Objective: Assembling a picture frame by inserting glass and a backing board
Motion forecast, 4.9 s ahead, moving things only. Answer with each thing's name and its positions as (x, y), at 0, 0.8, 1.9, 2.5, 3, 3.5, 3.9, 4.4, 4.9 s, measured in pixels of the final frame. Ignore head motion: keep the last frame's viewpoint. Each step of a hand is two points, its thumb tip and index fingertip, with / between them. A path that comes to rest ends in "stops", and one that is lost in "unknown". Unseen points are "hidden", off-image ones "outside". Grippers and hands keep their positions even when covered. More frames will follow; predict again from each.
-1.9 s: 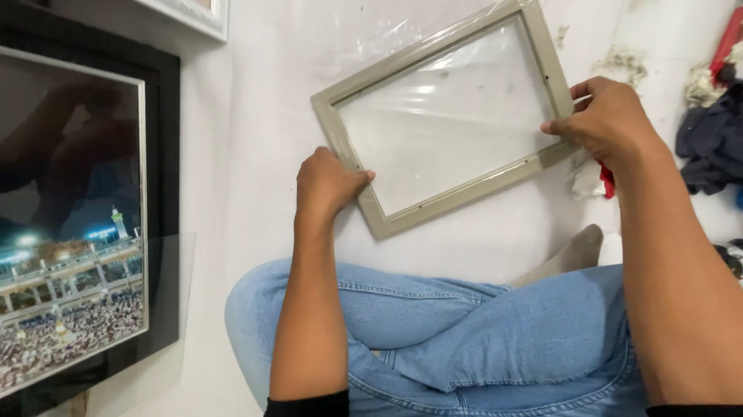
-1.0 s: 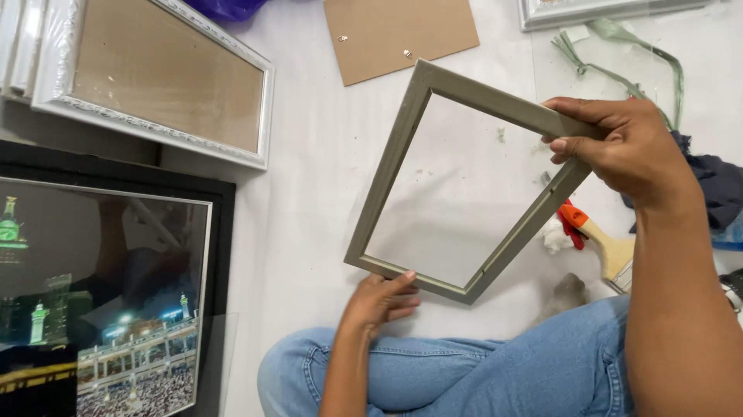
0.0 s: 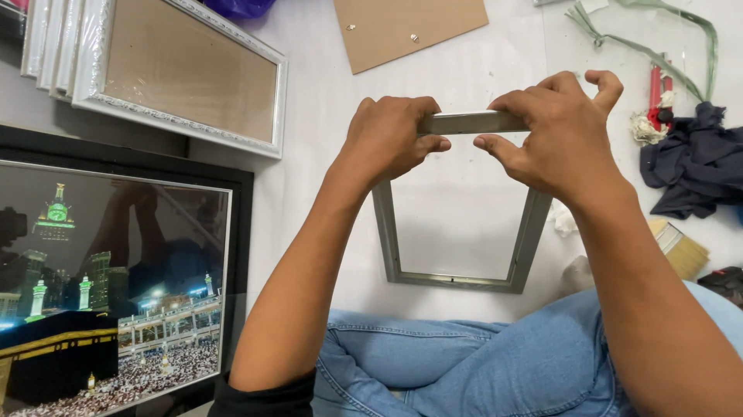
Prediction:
beige picture frame in clear plastic wrap: (461, 204) (468, 206) (469, 202) (458, 172) (412, 159) (392, 209) (389, 215) (397, 200) (424, 184)
clear glass pane: (461, 206) (473, 209) (471, 204) (458, 173) (410, 158) (388, 207) (386, 214) (393, 198) (423, 184)
left hand: (449, 142)/(430, 128) (450, 145)/(440, 130) (439, 145)/(401, 116) (382, 240)/(381, 249) (333, 187)/(334, 200) (304, 207)/(304, 196) (311, 206)/(306, 197) (318, 220)/(318, 213) (344, 204)/(338, 214)
right hand: (476, 135)/(493, 112) (476, 141)/(485, 110) (488, 136)/(499, 114) (529, 120)/(537, 116) (499, 135)/(501, 123) (494, 159)/(493, 174) (487, 166)/(489, 179) (483, 175)/(488, 181) (504, 156)/(512, 156)

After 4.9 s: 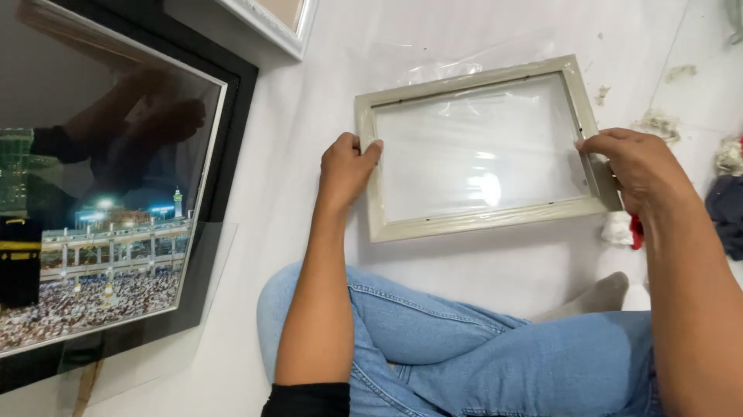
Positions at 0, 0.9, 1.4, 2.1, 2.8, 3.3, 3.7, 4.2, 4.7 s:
beige picture frame in clear plastic wrap: (478, 151) (479, 141) (457, 148) (463, 158) stops
clear glass pane: (478, 151) (482, 142) (464, 150) (476, 156) (481, 156) (483, 188) (479, 182) (475, 175) (478, 171)
left hand: (377, 147)/(363, 156) (604, 174)/(509, 104) (597, 160)/(518, 103) (599, 174)/(518, 101) (371, 160)/(375, 162) (361, 174)/(362, 181) (386, 152)/(389, 160) (392, 145)/(395, 154) (393, 139)/(395, 147)
right hand: (583, 147)/(584, 148) (604, 130)/(579, 134) (572, 139)/(557, 140) (588, 112)/(554, 133) (588, 142)/(572, 124) (614, 141)/(607, 144) (592, 149)/(591, 146) (586, 152)/(583, 150) (587, 158)/(584, 155)

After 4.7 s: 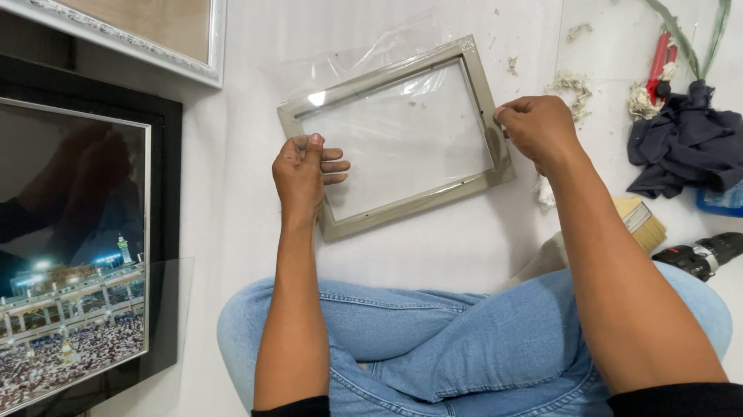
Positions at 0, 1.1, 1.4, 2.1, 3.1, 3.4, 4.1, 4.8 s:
clear glass pane: (403, 151) (391, 145) (389, 143) (385, 143) (384, 138) stops
left hand: (311, 136)/(317, 144) (327, 152)/(301, 146) (325, 150)/(302, 145) (320, 159)/(300, 156) (319, 156)/(298, 140) (317, 150)/(297, 134) (313, 148)/(294, 133) (309, 154)/(301, 138)
right hand: (502, 117)/(502, 114) (493, 134)/(488, 120) (488, 138)/(491, 120) (489, 134)/(492, 122) (486, 137)/(494, 122) (486, 136)/(494, 121) (464, 162)/(485, 116) (469, 154)/(486, 108)

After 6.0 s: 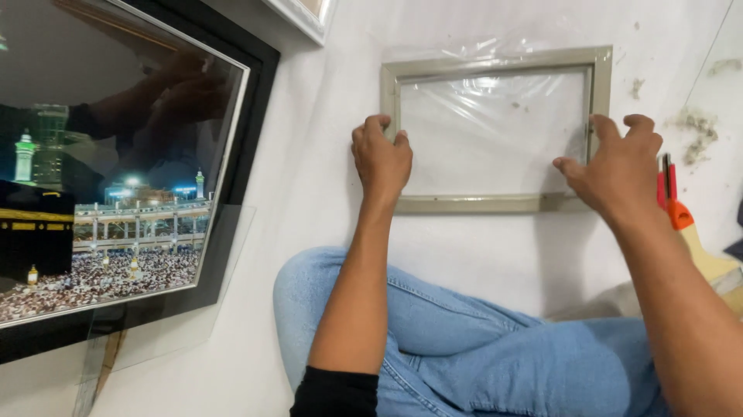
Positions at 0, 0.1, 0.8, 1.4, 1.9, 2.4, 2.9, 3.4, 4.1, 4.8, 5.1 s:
beige picture frame in clear plastic wrap: (493, 133) (493, 133) (503, 142) (512, 139) (507, 143) (498, 146) (500, 163) (506, 167) (507, 167) (505, 180) (505, 180)
clear glass pane: (493, 134) (501, 140) (501, 140) (501, 140) (501, 140) (501, 142) (503, 162) (509, 166) (509, 167) (505, 179) (505, 179)
red utility knife: (666, 185) (666, 185) (666, 185) (666, 185) (666, 185) (666, 185) (666, 185) (666, 185) (666, 185) (670, 204) (671, 211)
left hand: (399, 138)/(389, 122) (392, 138)/(380, 124) (414, 139)/(407, 147) (410, 136)/(404, 134) (417, 147)/(403, 141) (412, 144)/(394, 148) (408, 150)/(385, 137) (432, 58)/(389, 50) (437, 72)/(418, 57) (420, 89)/(364, 54) (419, 176)/(384, 169)
right hand: (560, 159)/(589, 119) (512, 143)/(521, 112) (450, 108)/(464, 74) (425, 193)/(453, 124) (517, 197)/(544, 145) (590, 152)/(614, 136) (586, 170)/(609, 179) (583, 163)/(607, 178) (570, 159)/(612, 144) (610, 166)/(629, 151) (673, 233)/(680, 240)

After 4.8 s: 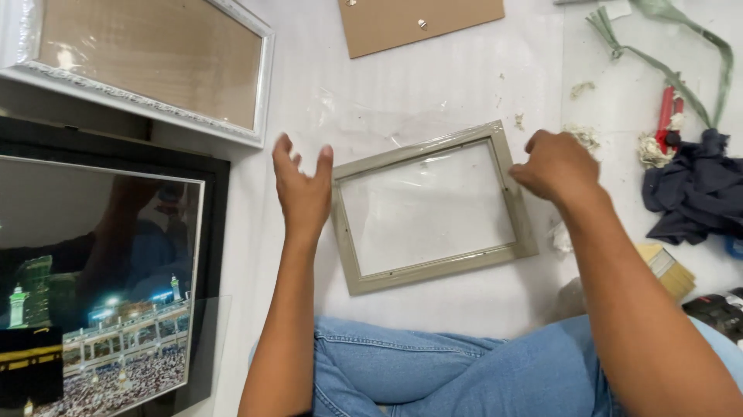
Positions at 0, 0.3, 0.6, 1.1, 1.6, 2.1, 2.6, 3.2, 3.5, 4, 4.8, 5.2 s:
crumpled white tissue: (562, 237) (562, 237) (562, 237) (551, 201) (374, 234) (365, 224) (375, 199) (378, 173) hidden hidden (471, 221) (463, 219)
red utility knife: (586, 199) (589, 204) (615, 198) (629, 183) stops
paintbrush with orange-tipped handle: (664, 269) (654, 267) (644, 266) (643, 240) stops
left hand: (333, 154)/(283, 137) (362, 222)/(334, 222) (369, 217)/(345, 214) (369, 219)/(349, 209) (367, 220)/(352, 206) (369, 221)/(354, 208) (362, 224)/(354, 211) (367, 221)/(356, 207) (366, 222)/(353, 208) (369, 224)/(353, 210) (364, 218)/(352, 206) (362, 223)/(351, 209)
right hand: (522, 177)/(537, 160) (605, 222)/(616, 227) (628, 198)/(645, 208) (568, 200)/(573, 189) (401, 234)/(396, 230) (395, 225)/(387, 220) (408, 202)/(401, 199) (406, 178)/(401, 179) (481, 158)/(480, 158) (444, 207)/(441, 210) (496, 221)/(497, 219) (483, 231)/(483, 228)

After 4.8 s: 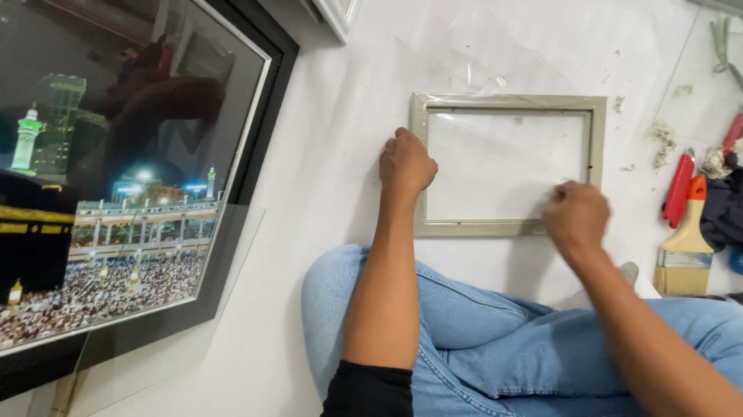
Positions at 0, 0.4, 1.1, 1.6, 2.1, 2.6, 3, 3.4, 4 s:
crumpled white tissue: (553, 193) (537, 192) (587, 134) (554, 135) (483, 128) (480, 187) (580, 148) (458, 196) hidden
left hand: (422, 164)/(408, 148) (420, 169)/(407, 151) (424, 169)/(408, 150) (424, 172)/(408, 153) (430, 171)/(412, 152) (423, 163)/(407, 148) (435, 148)/(408, 152) (433, 153)/(406, 154) (433, 157)/(404, 154)
right hand: (551, 201)/(550, 200) (533, 209)/(533, 205) (579, 142)/(577, 141) (553, 142)/(552, 140) (480, 147)/(475, 142) (489, 191)/(483, 183) (587, 147)/(586, 134) (479, 202)/(474, 196) (628, 213)/(634, 200)

